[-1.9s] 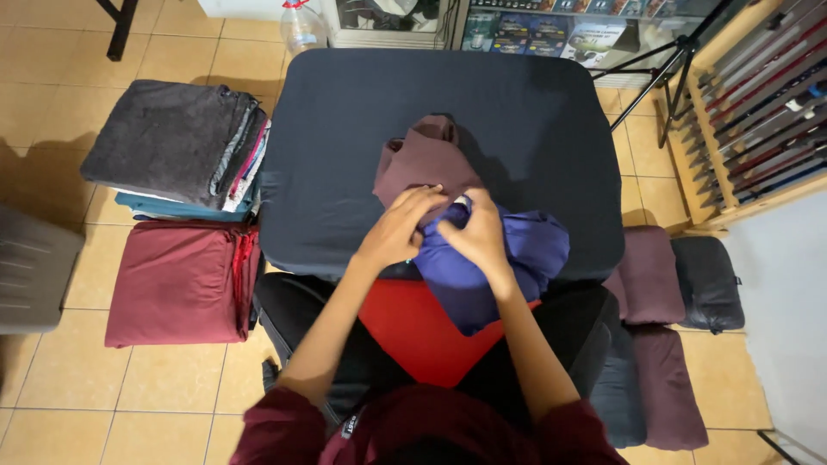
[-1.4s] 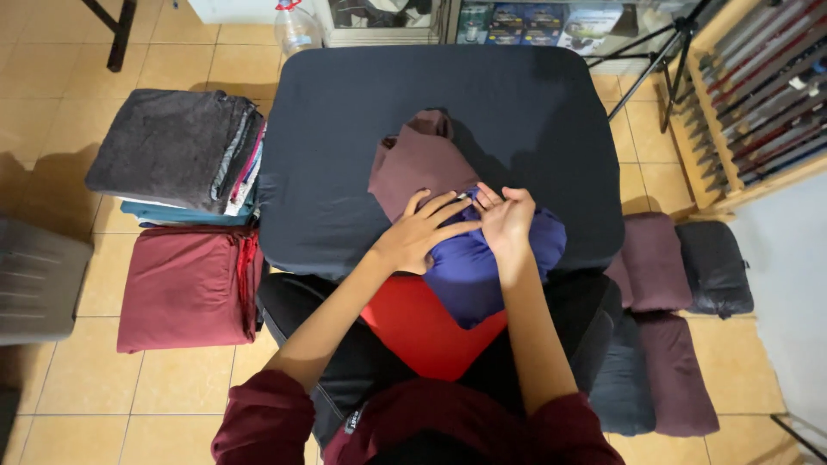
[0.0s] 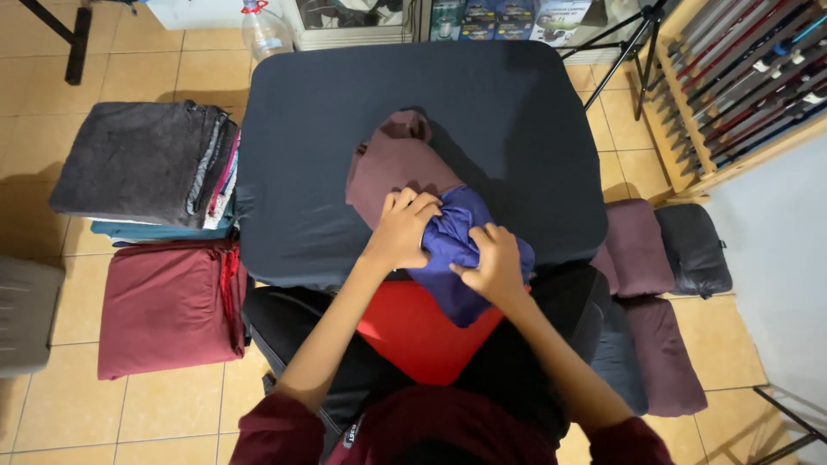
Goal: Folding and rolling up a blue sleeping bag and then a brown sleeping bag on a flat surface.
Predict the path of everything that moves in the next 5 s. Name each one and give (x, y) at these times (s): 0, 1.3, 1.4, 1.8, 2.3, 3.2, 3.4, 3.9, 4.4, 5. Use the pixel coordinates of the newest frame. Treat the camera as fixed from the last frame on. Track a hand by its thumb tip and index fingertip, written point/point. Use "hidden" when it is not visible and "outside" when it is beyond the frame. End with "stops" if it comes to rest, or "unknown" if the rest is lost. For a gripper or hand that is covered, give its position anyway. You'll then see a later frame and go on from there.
blue sleeping bag: (468, 253) (463, 265) (460, 267) (458, 269) (437, 272) (451, 286) (470, 264) (480, 250) (486, 257) (464, 265)
brown stuff sack: (398, 165) (409, 165) (417, 165) (417, 167) (422, 166) (414, 172) (433, 167) (430, 157) (417, 166) (457, 159)
left hand: (425, 255)/(435, 221) (424, 222)/(422, 217) (415, 227)/(411, 219) (427, 234)/(431, 238) (401, 227)/(390, 209) (402, 239)/(397, 254) (412, 258)/(410, 256) (436, 218)/(437, 207) (453, 237)/(458, 234) (412, 221)/(411, 211)
right hand: (454, 270)/(471, 238) (454, 252)/(464, 231) (461, 246)/(470, 235) (470, 245)/(478, 233) (471, 258)/(474, 248) (479, 263)/(476, 252) (488, 245)/(503, 215) (451, 237)/(460, 206) (458, 233)/(465, 226) (512, 231)/(506, 234)

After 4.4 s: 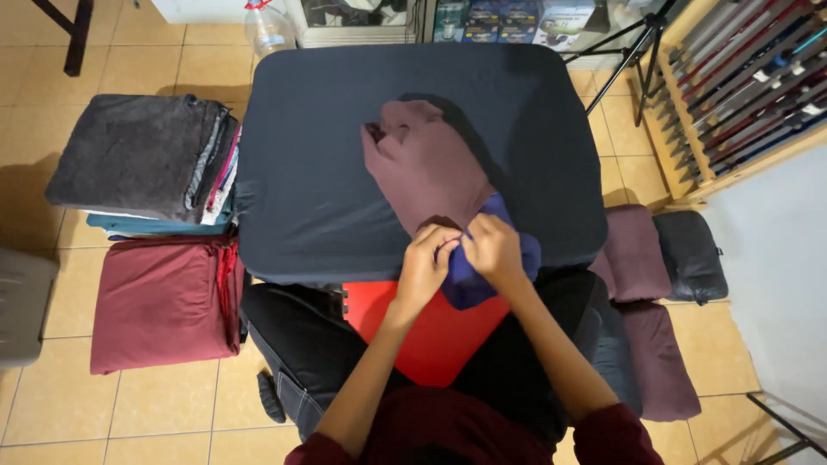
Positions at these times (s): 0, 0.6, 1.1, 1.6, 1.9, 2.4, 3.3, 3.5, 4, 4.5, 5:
blue sleeping bag: (488, 258) (466, 266) (488, 267) (489, 279) (485, 269) (486, 258) (491, 239) (495, 236) (505, 239) (488, 248) (491, 236)
brown stuff sack: (424, 165) (462, 160) (483, 162) (467, 169) (460, 166) (461, 160) (441, 153) (443, 147) (440, 154) (430, 159) (428, 160)
left hand: (458, 237)/(463, 235) (416, 221)/(414, 210) (442, 224)/(442, 221) (472, 239)/(455, 226) (435, 230)/(431, 232) (449, 236)/(434, 228) (428, 228)/(426, 213) (451, 229)/(447, 204) (454, 235)/(458, 236) (471, 239)/(485, 218) (470, 233)/(475, 223)
right hand: (462, 234)/(468, 227) (515, 233)/(509, 236) (530, 230)/(512, 233) (513, 238)/(514, 236) (520, 235)/(520, 235) (537, 215)/(536, 220) (448, 215)/(454, 209) (459, 213)/(464, 202) (465, 227)/(466, 227) (496, 231)/(510, 207) (449, 277)/(512, 210)

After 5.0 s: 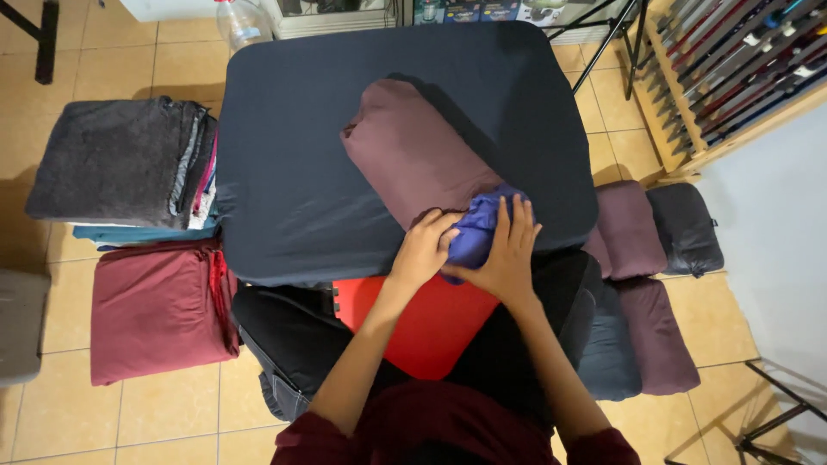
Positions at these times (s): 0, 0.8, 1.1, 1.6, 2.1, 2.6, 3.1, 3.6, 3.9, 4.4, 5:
blue sleeping bag: (483, 230) (487, 226) (472, 200) (444, 224) (455, 228) (439, 227) (446, 237) (430, 237) (450, 236) (450, 224) (446, 228)
brown stuff sack: (413, 155) (411, 154) (375, 159) (435, 124) (430, 124) (401, 128) (409, 145) (407, 142) (420, 141) (431, 133) (416, 137)
left hand: (461, 228)/(466, 217) (442, 226)/(441, 223) (443, 229)/(442, 226) (397, 217)/(386, 194) (409, 193)/(413, 199) (426, 217)/(410, 197) (432, 222)/(422, 221) (361, 229)/(373, 225) (433, 247)/(398, 220) (407, 246)/(407, 253) (410, 217)/(415, 207)
right hand: (443, 274)/(503, 201) (455, 253)/(462, 239) (440, 227)/(442, 218) (489, 206)/(488, 222) (503, 203)/(499, 203) (461, 211)/(467, 189) (469, 220)/(458, 212) (469, 213)/(458, 204) (477, 211)/(467, 204) (496, 193)/(501, 193) (416, 233)/(434, 219)

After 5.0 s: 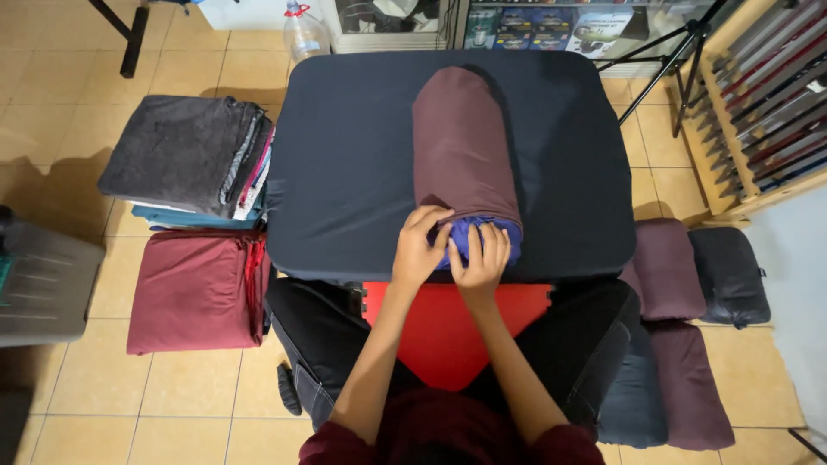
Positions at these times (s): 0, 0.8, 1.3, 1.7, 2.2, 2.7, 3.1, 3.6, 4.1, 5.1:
blue sleeping bag: (482, 239) (468, 248) (441, 256) (417, 257) (409, 239) (424, 248) (437, 255) (474, 263) hidden hidden
brown stuff sack: (463, 149) (432, 158) (411, 161) (404, 163) (426, 149) (437, 164) (468, 168) (500, 177) (486, 171) (516, 173)
left hand: (448, 224)/(455, 214) (425, 254)/(426, 258) (450, 265)/(412, 223) (440, 274)/(392, 265) (430, 241)/(377, 225) (415, 234)/(365, 211) (414, 249)/(403, 235) (450, 233)/(462, 237) (495, 264)/(497, 267) (489, 261)/(496, 259)
right hand: (452, 240)/(471, 229) (466, 268)/(459, 263) (474, 231)/(471, 227) (450, 222)/(444, 219) (446, 219)/(440, 218) (406, 256)/(405, 249) (472, 267)/(481, 260) (452, 289)/(459, 281) (477, 245)/(479, 238) (472, 258)/(472, 253)

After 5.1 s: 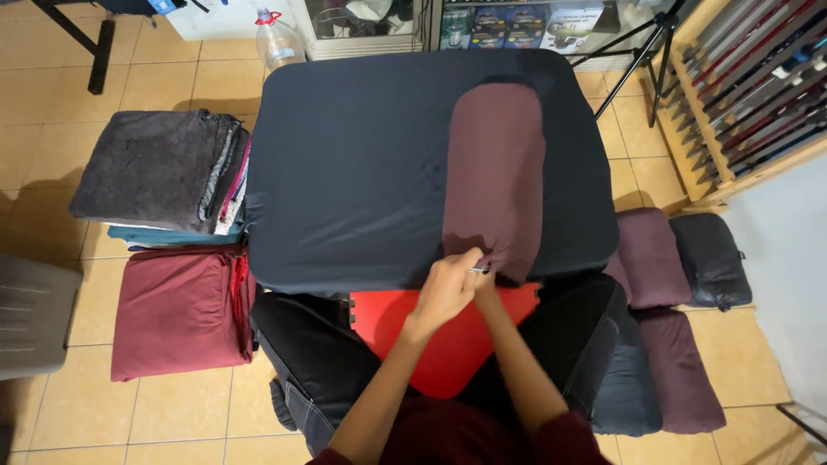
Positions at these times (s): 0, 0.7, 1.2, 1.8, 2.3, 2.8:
brown stuff sack: (495, 178) (492, 175) (509, 201) (422, 151) (399, 154) (409, 159)
left hand: (473, 269)/(480, 266) (423, 240)/(425, 234) (479, 255)/(491, 251) (437, 258)/(443, 250) (360, 250)/(361, 237) (378, 256)/(383, 261)
right hand: (457, 266)/(457, 260) (473, 264)/(478, 258) (464, 269)/(465, 267) (437, 235)/(433, 221) (428, 263)/(424, 261) (394, 242)/(390, 237)

